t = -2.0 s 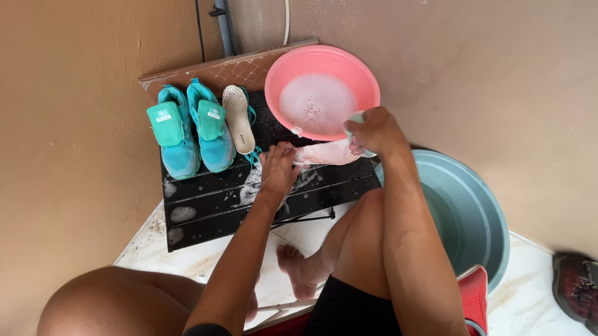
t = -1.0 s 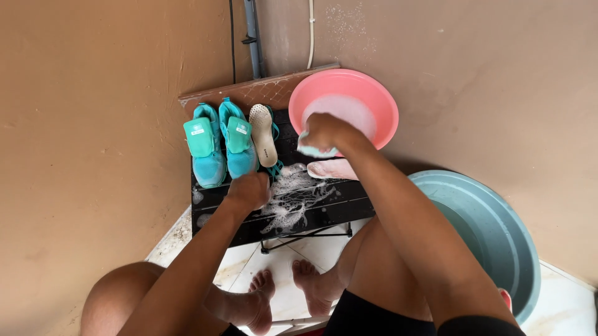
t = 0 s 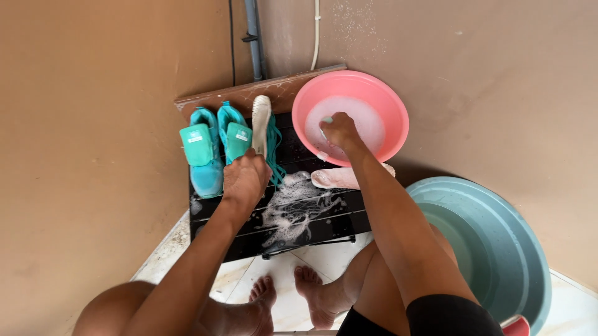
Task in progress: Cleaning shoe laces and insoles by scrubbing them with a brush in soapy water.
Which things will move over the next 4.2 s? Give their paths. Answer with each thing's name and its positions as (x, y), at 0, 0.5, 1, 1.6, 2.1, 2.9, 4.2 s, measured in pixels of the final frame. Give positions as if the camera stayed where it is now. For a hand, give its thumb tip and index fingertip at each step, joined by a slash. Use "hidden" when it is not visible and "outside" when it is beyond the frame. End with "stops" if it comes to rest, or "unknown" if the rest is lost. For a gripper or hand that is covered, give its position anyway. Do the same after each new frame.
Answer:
mint green scrub brush: (327, 125) (335, 138) (279, 209) (302, 200) (300, 198) (286, 211) (300, 195)
beige perforated insole: (261, 128) (285, 227) (282, 219) (285, 218) (286, 216) (289, 215) (286, 220)
left hand: (260, 169)/(256, 171) (242, 233)/(245, 222) (268, 231)/(266, 206) (275, 221)/(270, 214) (278, 225)/(271, 221) (280, 222)/(279, 218) (271, 232)/(265, 233)
right hand: (322, 125)/(328, 125) (330, 135)/(341, 127) (270, 205)/(282, 201) (288, 206)/(299, 196) (289, 204)/(299, 197) (272, 219)/(280, 211) (288, 205)/(293, 196)

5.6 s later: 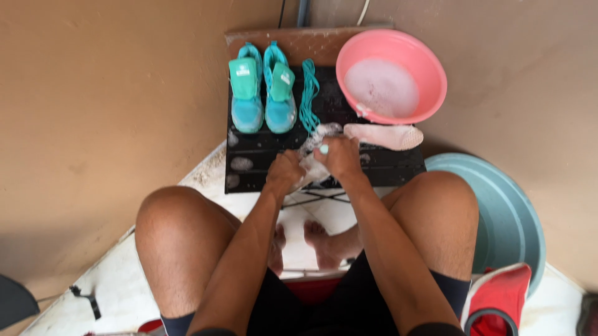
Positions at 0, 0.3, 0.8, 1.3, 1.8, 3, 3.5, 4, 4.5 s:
mint green scrub brush: (324, 151) (316, 156) (317, 159) (329, 151) (330, 154) (311, 151) (309, 154) (326, 138) (307, 162)
beige perforated insole: (313, 169) (314, 170) (313, 170) (314, 162) (313, 162) (310, 167) (308, 168) (308, 163) (301, 176)
left hand: (301, 165)/(300, 161) (299, 163)/(299, 163) (304, 165)/(296, 160) (299, 158)/(290, 154) (298, 156)/(285, 155) (293, 153)/(286, 155) (291, 155)/(282, 156) (296, 160)/(289, 163) (305, 168)/(287, 166)
right hand: (312, 150)/(322, 149) (304, 156)/(309, 149) (304, 161)/(310, 153) (320, 155)/(324, 149) (323, 156)/(328, 153) (302, 152)/(303, 146) (301, 156)/(302, 150) (316, 134)/(325, 138) (299, 160)/(302, 157)

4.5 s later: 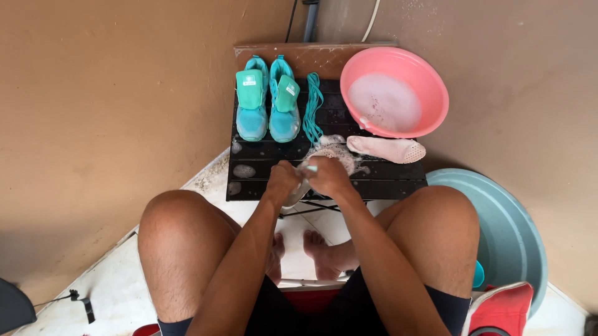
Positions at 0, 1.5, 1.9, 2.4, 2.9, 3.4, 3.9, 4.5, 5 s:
mint green scrub brush: (310, 171) (312, 163) (310, 169) (319, 154) (324, 146) (336, 156) (338, 102) (376, 103) (340, 111)
beige perforated insole: (304, 185) (304, 179) (304, 183) (306, 177) (305, 179) (302, 185) (296, 190) (300, 193) (312, 167)
left hand: (308, 177)/(290, 175) (296, 172)/(285, 170) (293, 170)/(285, 173) (296, 176)/(289, 179) (296, 178)/(290, 178) (290, 176)/(285, 172) (303, 157)/(298, 145) (308, 168)/(303, 164) (299, 161)/(282, 164)
right hand: (302, 169)/(305, 166) (306, 161)/(308, 157) (293, 169)/(303, 163) (308, 154)/(314, 152) (318, 152)/(325, 151) (327, 144)/(333, 147) (331, 107)/(340, 100) (373, 106)/(380, 102) (331, 108)/(338, 107)

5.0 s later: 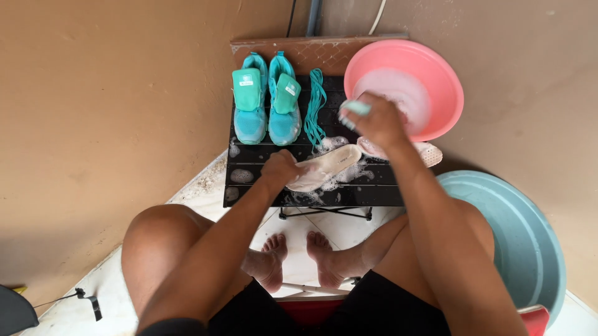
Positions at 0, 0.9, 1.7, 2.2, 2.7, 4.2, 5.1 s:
mint green scrub brush: (353, 112) (317, 166) (308, 169) (314, 170) (318, 173) (321, 156) (325, 163)
beige perforated insole: (322, 168) (308, 175) (315, 164) (316, 162) (320, 159) (311, 170) (310, 173)
left hand: (309, 163)/(292, 165) (306, 183)/(293, 176) (285, 155)/(282, 171) (291, 162)/(290, 163) (293, 158)/(287, 156) (281, 155)/(284, 164) (280, 154)/(282, 169)
right hand: (344, 109)/(352, 107) (309, 167)/(312, 165) (302, 174)/(298, 164) (303, 175)/(307, 161) (307, 176)/(311, 166) (311, 155)/(317, 154) (316, 162)/(318, 158)

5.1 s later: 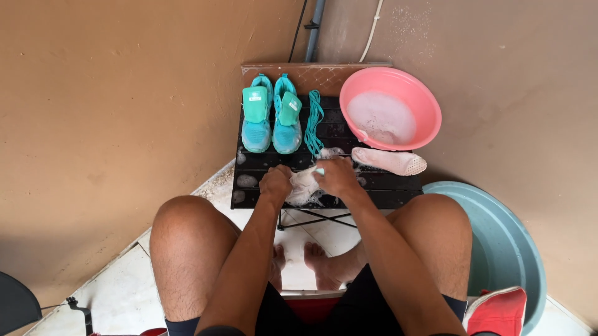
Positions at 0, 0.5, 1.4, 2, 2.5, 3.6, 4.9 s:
mint green scrub brush: (320, 173) (320, 168) (302, 175) (294, 184) (301, 185) (293, 199) (296, 187)
beige perforated insole: (306, 182) (307, 182) (304, 183) (295, 190) (294, 192) (305, 183) (302, 188)
left hand: (279, 165)/(281, 178) (284, 165)/(283, 178) (281, 172)/(276, 177) (271, 185)/(269, 189) (270, 186)/(269, 192) (273, 182)/(274, 190) (272, 183)/(275, 191)
right hand: (312, 171)/(314, 168) (313, 169)/(320, 167) (291, 177)/(298, 177) (286, 189)/(290, 186) (294, 187)/(297, 180) (285, 203)/(287, 198) (286, 190)/(287, 190)

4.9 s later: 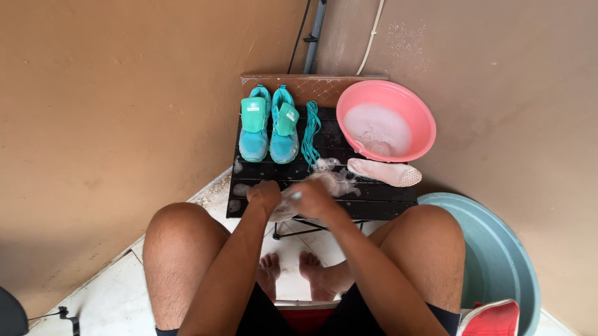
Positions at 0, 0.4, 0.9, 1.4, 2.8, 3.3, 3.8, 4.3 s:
mint green scrub brush: (294, 197) (292, 198) (314, 176) (287, 193) (328, 184) (318, 188) (317, 191) (310, 190)
left hand: (271, 192)/(273, 200) (271, 192)/(272, 202) (274, 190)/(275, 197) (271, 190)/(271, 196) (302, 191)/(310, 185) (295, 186)/(290, 185) (294, 179)/(287, 182) (291, 188)/(290, 183)
right hand: (284, 200)/(286, 200) (283, 203)/(286, 200) (308, 171)/(313, 175) (279, 187)/(286, 195) (324, 168)/(319, 176) (305, 185)/(315, 189) (310, 195)/(314, 192) (306, 191)/(309, 192)

